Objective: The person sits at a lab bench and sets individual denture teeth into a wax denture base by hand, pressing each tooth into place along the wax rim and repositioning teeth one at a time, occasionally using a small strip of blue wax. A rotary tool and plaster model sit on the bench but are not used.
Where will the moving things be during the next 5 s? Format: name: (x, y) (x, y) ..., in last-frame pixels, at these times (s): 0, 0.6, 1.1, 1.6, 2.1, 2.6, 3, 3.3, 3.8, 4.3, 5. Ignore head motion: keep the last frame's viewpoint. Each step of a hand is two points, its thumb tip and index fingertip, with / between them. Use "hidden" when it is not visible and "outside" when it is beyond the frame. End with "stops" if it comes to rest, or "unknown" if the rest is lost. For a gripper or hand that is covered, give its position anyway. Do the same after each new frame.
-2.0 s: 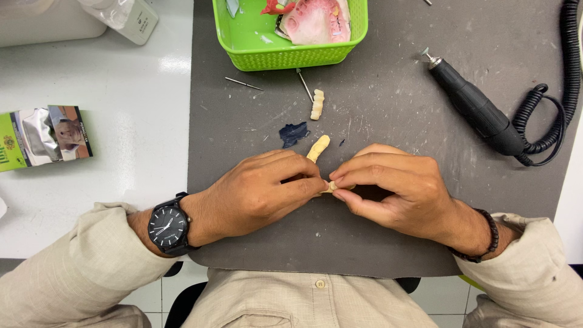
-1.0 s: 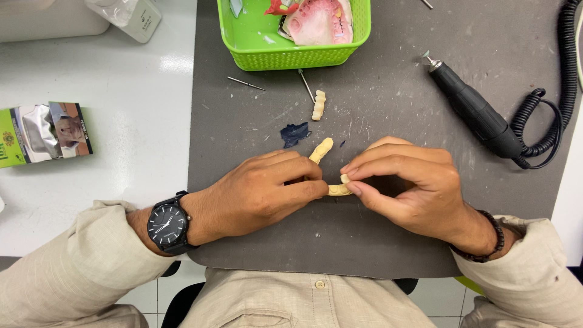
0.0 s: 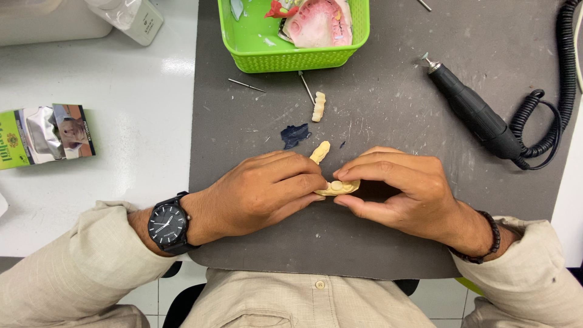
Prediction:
yellow horseshoe-shaped dental arch model: (330, 190) (333, 190) (328, 187) (326, 165) (327, 137) (328, 144) (332, 165) (331, 180) (336, 187) (330, 181) (326, 175)
small ivory tooth crown: (336, 185) hidden hidden (340, 159) (341, 129) (342, 138) (344, 157) (342, 173) (344, 179) (340, 172) (334, 168)
left hand: (317, 205)/(321, 188) (321, 202)/(325, 187) (314, 201)/(319, 188) (313, 177)/(327, 152) (315, 147)/(326, 123) (316, 154)/(327, 129) (321, 174)/(331, 150) (316, 183)/(328, 169) (311, 190)/(331, 182) (319, 190)/(327, 172) (322, 191)/(323, 167)
right hand: (339, 200)/(343, 175) (332, 197)/(339, 177) (328, 194)/(332, 177) (351, 172)/(351, 151) (353, 146)/(356, 118) (350, 153)/(348, 131) (352, 169)/(349, 150) (351, 180)/(350, 171) (352, 183)/(350, 175) (349, 191)/(347, 166) (346, 182)/(348, 161)

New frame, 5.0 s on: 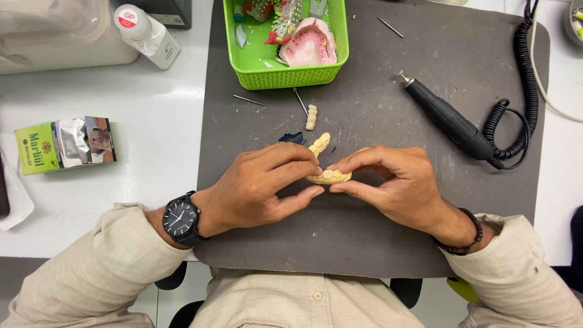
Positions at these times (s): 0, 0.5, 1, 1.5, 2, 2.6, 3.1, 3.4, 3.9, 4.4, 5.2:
small ivory tooth crown: (328, 174) (331, 176) (329, 177) (329, 181) (333, 181) (343, 173) (355, 183) (358, 190) (361, 180) hidden hidden
left hand: (318, 194)/(317, 171) (318, 193)/(321, 177) (315, 193)/(321, 168) (313, 197)/(319, 182) (315, 200)/(319, 186) (315, 203)/(315, 186) (314, 203)/(312, 188) (314, 203)/(312, 188) (313, 205)/(312, 188) (313, 203)/(318, 188) (311, 202)/(323, 177)
right hand: (339, 186)/(341, 167) (335, 187)/(341, 170) (332, 189)/(335, 171) (333, 187)/(338, 172) (337, 186)/(339, 176) (350, 178)/(350, 167) (364, 185)/(370, 176) (364, 194)/(375, 181) (365, 187)/(374, 169) (347, 182)/(346, 167) (343, 200)/(352, 180)

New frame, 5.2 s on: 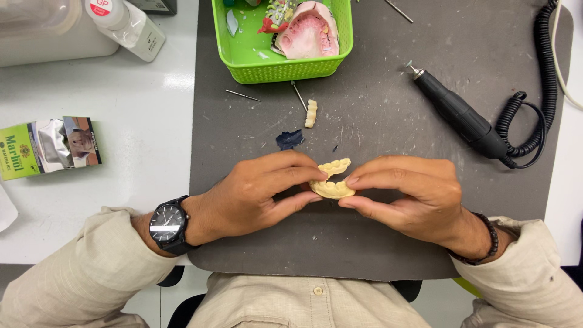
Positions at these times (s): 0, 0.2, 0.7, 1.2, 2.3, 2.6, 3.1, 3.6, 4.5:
yellow horseshoe-shaped dental arch model: (325, 189) (326, 188) (322, 188) (310, 186) (319, 188) (319, 187) (307, 188) stops
small ivory tooth crown: hidden hidden (345, 163) (356, 156) hidden hidden (350, 160) hidden hidden
dark blue thin strip: (290, 139) (290, 139) (290, 139) (290, 139) (290, 139) (290, 139) (290, 139) (292, 141) (326, 176)
left hand: (311, 202)/(323, 177) (313, 204)/(324, 176) (304, 202)/(311, 187) (294, 154)/(294, 141) (309, 208)/(307, 193) (311, 209)/(308, 192) (288, 146)/(287, 118) (287, 142)/(286, 137) (318, 186)/(319, 167)
right hand: (345, 201)/(355, 180) (345, 201)/(357, 179) (349, 176)/(349, 152) (360, 159)/(360, 148) (328, 194)/(328, 179) (342, 184)/(338, 169) (356, 164)/(350, 151) (347, 173)/(347, 166) (349, 178)/(343, 168)

